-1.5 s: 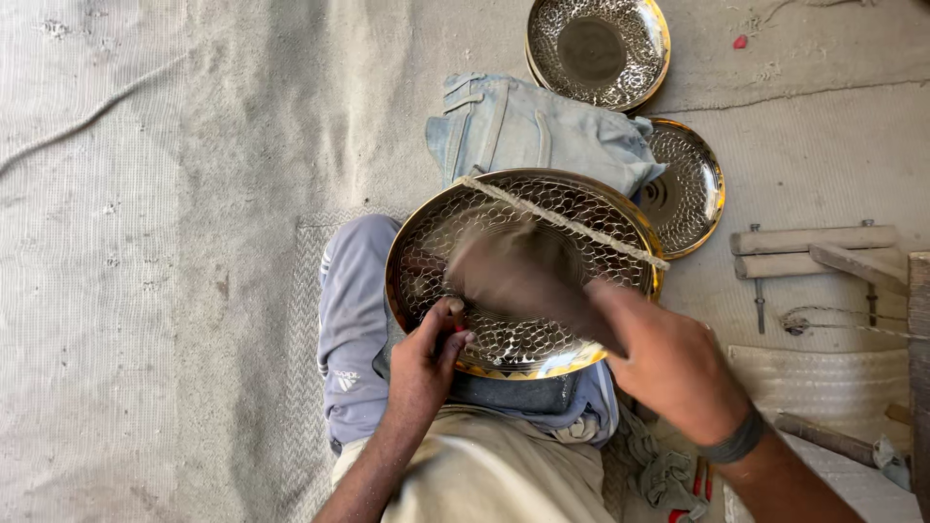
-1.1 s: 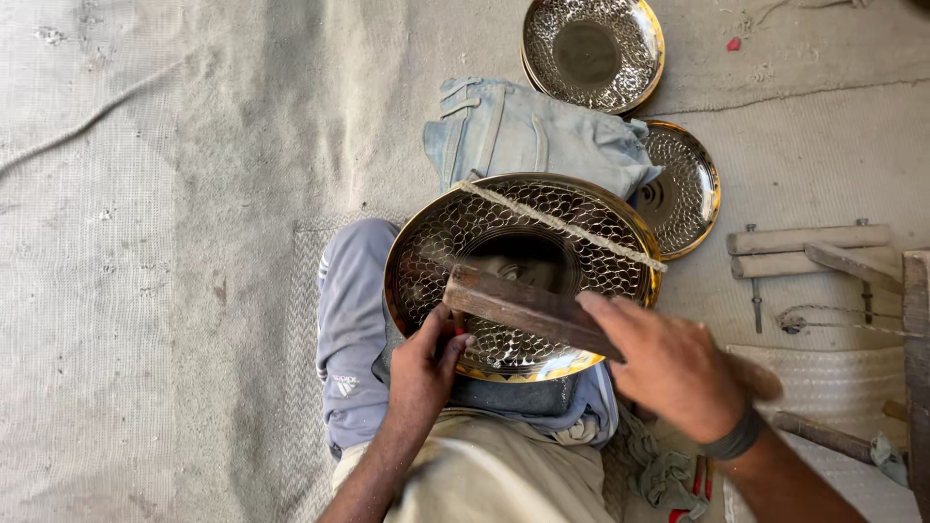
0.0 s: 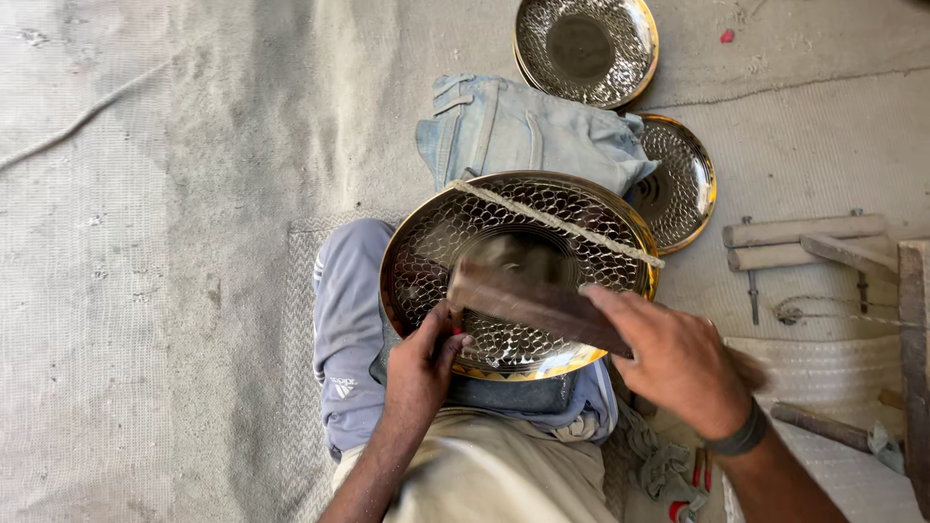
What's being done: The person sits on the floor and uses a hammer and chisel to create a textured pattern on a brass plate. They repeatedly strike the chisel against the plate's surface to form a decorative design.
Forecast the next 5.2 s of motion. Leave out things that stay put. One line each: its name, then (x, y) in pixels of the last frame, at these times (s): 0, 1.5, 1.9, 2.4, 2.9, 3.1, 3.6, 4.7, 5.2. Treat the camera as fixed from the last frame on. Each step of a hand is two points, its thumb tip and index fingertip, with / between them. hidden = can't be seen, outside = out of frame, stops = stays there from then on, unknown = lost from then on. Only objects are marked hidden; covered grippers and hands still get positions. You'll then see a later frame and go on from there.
large patterned brass plate: (519, 275) (523, 279) (527, 295) (508, 315) stops
wooden bar mallet: (574, 317) (661, 298) (672, 259) (671, 365) (699, 336) (681, 333) (662, 343) (626, 339) (626, 340)
small chisel with red band: (456, 325) (409, 296) (448, 327) (523, 314) (526, 316) (530, 311) stops
left hand: (464, 336)/(454, 302) (419, 306)/(408, 280) (464, 333)/(451, 300) (521, 332)/(533, 302) (526, 330)/(538, 297) (527, 327)/(539, 292) (528, 332)/(542, 294) (527, 335)/(549, 298) (527, 330)/(552, 295)
right hand: (608, 351)/(594, 284) (601, 341)/(657, 317) (632, 306)/(684, 277) (612, 405)/(652, 383) (650, 383)/(687, 349) (658, 383)/(696, 341) (649, 385)/(689, 343) (649, 393)/(672, 350) (643, 404)/(677, 356)

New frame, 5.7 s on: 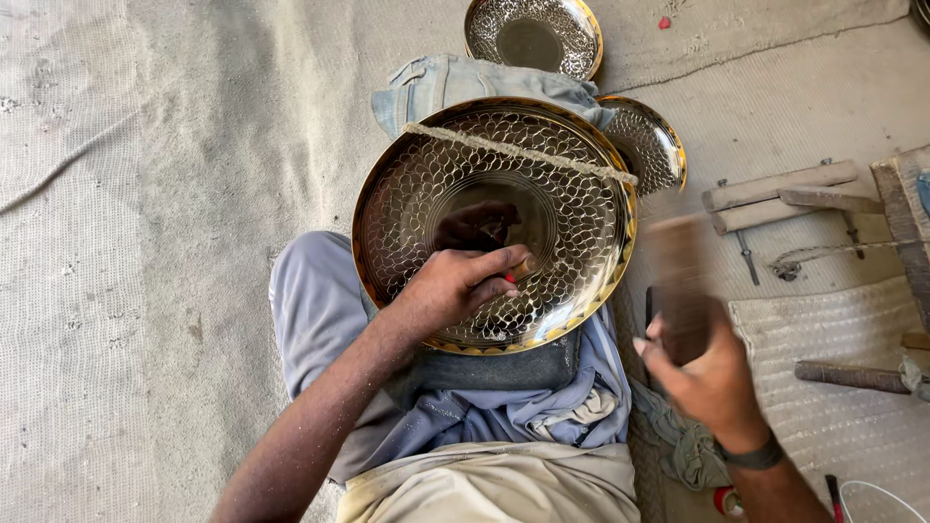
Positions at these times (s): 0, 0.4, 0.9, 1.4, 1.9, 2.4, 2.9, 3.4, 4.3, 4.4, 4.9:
wooden bar mallet: (680, 291) (622, 300) (619, 293) (624, 293) (639, 299) (680, 259) (692, 267) (605, 299) (724, 277) (615, 291) (632, 293)
left hand: (515, 293)/(526, 250) (514, 298)/(526, 254) (515, 301)/(528, 257) (516, 297)/(532, 254) (506, 307)/(514, 265) (506, 303)/(512, 259) (507, 304)/(513, 260) (505, 303)/(513, 261) (506, 307)/(517, 266) stops
right hand: (641, 346)/(663, 312) (663, 350)/(666, 294) (663, 349)/(668, 298) (666, 348)/(672, 298) (643, 360)/(666, 306) (650, 322)/(674, 275) (653, 332)/(671, 299) (655, 354)/(659, 300) (659, 329)/(675, 315) (653, 352)/(664, 293) (645, 349)/(663, 299)

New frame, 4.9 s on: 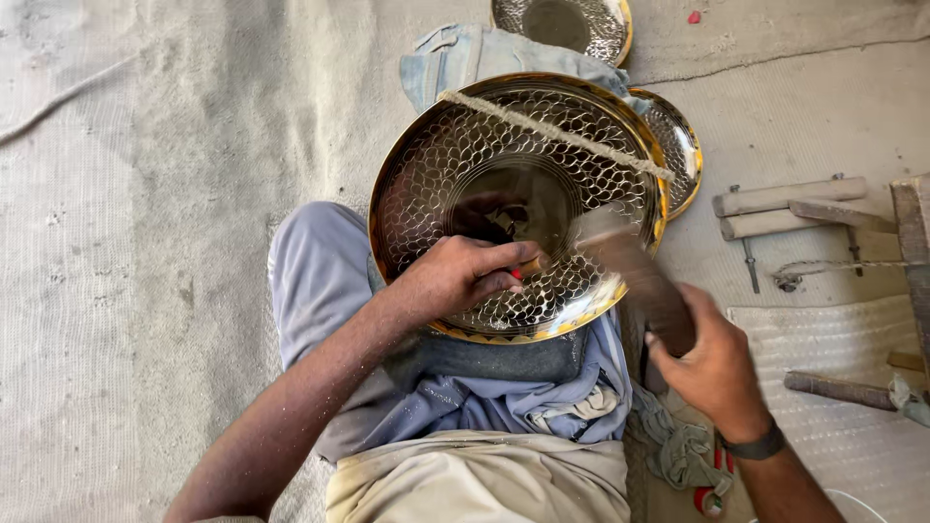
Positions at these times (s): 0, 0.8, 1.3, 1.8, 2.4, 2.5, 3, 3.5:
wooden bar mallet: (642, 283) (678, 289) (627, 292) (620, 289) (628, 295) (642, 288) (759, 312) (613, 309)
left hand: (517, 288)/(537, 246) (516, 291)/(541, 251) (518, 289)/(541, 249) (513, 292)/(534, 249) (511, 289)/(534, 250) (516, 288)/(536, 248) (517, 299)/(546, 259) (515, 298)/(546, 264)
right hand: (651, 340)/(673, 291) (652, 338)/(681, 294) (655, 361)/(677, 304) (651, 342)/(661, 295) (652, 354)/(674, 303) (649, 351)/(673, 299) (648, 348)/(672, 331) (645, 366)/(662, 318)

